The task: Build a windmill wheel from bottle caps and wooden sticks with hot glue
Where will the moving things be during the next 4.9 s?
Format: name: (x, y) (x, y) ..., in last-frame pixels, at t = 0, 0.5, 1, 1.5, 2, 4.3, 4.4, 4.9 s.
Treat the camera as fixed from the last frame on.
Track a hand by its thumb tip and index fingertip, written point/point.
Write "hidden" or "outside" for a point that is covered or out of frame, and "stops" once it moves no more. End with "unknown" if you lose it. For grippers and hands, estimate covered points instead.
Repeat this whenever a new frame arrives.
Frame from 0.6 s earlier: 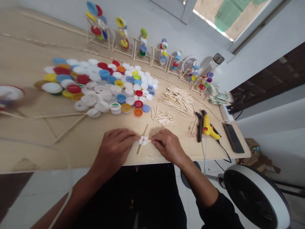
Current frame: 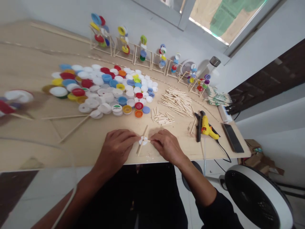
white cap hub with wooden spokes: (143, 141) (144, 141) (145, 141) (145, 141) (144, 142) (146, 136) stops
left hand: (132, 141)/(141, 141) (136, 150)/(146, 138) (142, 157)/(149, 141) (142, 157)/(147, 140) (137, 154)/(143, 140) (131, 133)/(136, 133) stops
right hand: (151, 142)/(149, 142) (158, 143)/(154, 141) (163, 143)/(158, 140) (164, 140)/(160, 140) (165, 141)/(161, 140) (169, 136)/(158, 127) (172, 123)/(165, 120) (165, 115)/(164, 115)

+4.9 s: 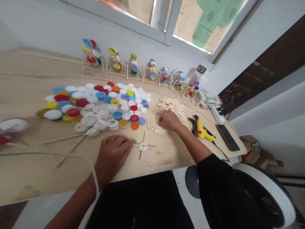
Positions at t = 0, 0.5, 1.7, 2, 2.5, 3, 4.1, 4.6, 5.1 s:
short wooden stick: hidden (161, 128) (149, 140) (148, 140) (148, 140) (147, 141) (148, 146) (147, 153) (139, 163)
left hand: (130, 145)/(136, 144) (131, 143)/(138, 142) (133, 153)/(140, 149) (133, 152)/(140, 149) (133, 153)/(140, 152) (134, 153)/(141, 149) (135, 154)/(141, 153) (138, 162)/(143, 157) (141, 160)/(138, 165)
right hand: (161, 123)/(160, 123) (166, 129)/(163, 131) (153, 142)/(152, 145) (153, 143)/(153, 145) (154, 142)/(152, 145) (154, 143)/(152, 146) (153, 147)/(151, 150) (151, 158)/(151, 157) (180, 146)/(177, 143)

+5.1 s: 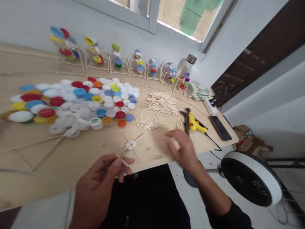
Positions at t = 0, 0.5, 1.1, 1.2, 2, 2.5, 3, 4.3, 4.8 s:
short wooden stick: (123, 162) (128, 166) (125, 161) (124, 159) (116, 156) (118, 157) (119, 156) stops
yellow hot glue gun: (193, 123) (193, 122) (207, 115) (200, 120) (149, 163) (149, 164) (149, 163) (150, 160) (152, 157)
left hand: (124, 159)/(122, 164) (131, 161)/(131, 165) (125, 160)/(128, 160) (125, 159)/(127, 158) (117, 160)/(117, 159) (119, 161)/(119, 159) (119, 160)/(120, 158) stops
right hand: (169, 140)/(165, 138) (197, 129)/(196, 122) (199, 121)/(199, 119) (193, 127)/(193, 124) (143, 171)/(146, 169) (143, 170)/(147, 170) (144, 169)/(149, 170) (146, 165)/(153, 170) (147, 163)/(156, 167)

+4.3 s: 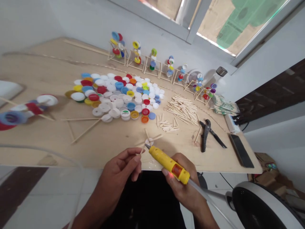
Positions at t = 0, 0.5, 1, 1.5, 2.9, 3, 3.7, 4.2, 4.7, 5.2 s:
short wooden stick: (142, 150) (142, 151) (142, 150) (144, 151) (144, 154) (145, 153) (151, 150) (152, 154) (156, 142) (155, 143)
yellow hot glue gun: (170, 165) (172, 162) (173, 159) (175, 156) (216, 136) (216, 137) (213, 138) stops
left hand: (143, 155)/(142, 153) (143, 155)/(142, 153) (144, 154)/(143, 153) (146, 155)/(145, 154) (146, 157)/(145, 155) (146, 157)/(146, 155) (152, 157)/(149, 156) (150, 161)/(149, 163) (141, 148)/(145, 145) (141, 148)/(145, 146)
right hand: (166, 169)/(171, 175) (166, 167)/(172, 173) (167, 164)/(175, 171) (168, 162)/(176, 169) (219, 140)/(216, 137) (219, 142)/(215, 138) (206, 152)/(204, 145) (150, 155)/(152, 159) (160, 145)/(158, 147) (159, 145)/(157, 147)

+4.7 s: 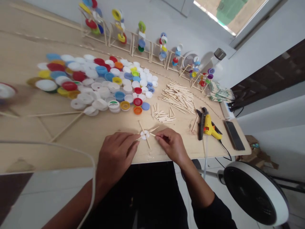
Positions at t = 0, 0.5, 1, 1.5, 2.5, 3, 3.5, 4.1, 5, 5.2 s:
left hand: (137, 142)/(140, 138) (136, 141)/(140, 139) (136, 142)/(141, 139) (135, 141)/(141, 140) (135, 142)/(142, 137) (144, 145)/(149, 135) (144, 144)/(149, 135) (144, 144)/(149, 135) (142, 146)/(150, 136) (141, 146)/(149, 136)

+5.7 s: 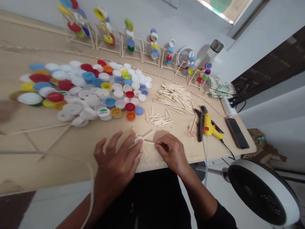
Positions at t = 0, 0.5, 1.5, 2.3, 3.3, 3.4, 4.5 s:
white cap hub with wooden spokes: (139, 139) (139, 141) (139, 143) (140, 146) (142, 144) stops
short wooden stick: hidden hidden hidden (163, 119) (151, 144) stops
left hand: (137, 153)/(144, 143) (138, 153)/(146, 142) (120, 156)/(125, 148) (129, 166)/(135, 161) (129, 151)/(135, 147) (129, 151)/(136, 147) (135, 153)/(146, 146)
right hand: (158, 144)/(155, 148) (158, 144)/(156, 148) (166, 118)/(163, 119) (168, 120)/(165, 121) (158, 147)/(156, 150) stops

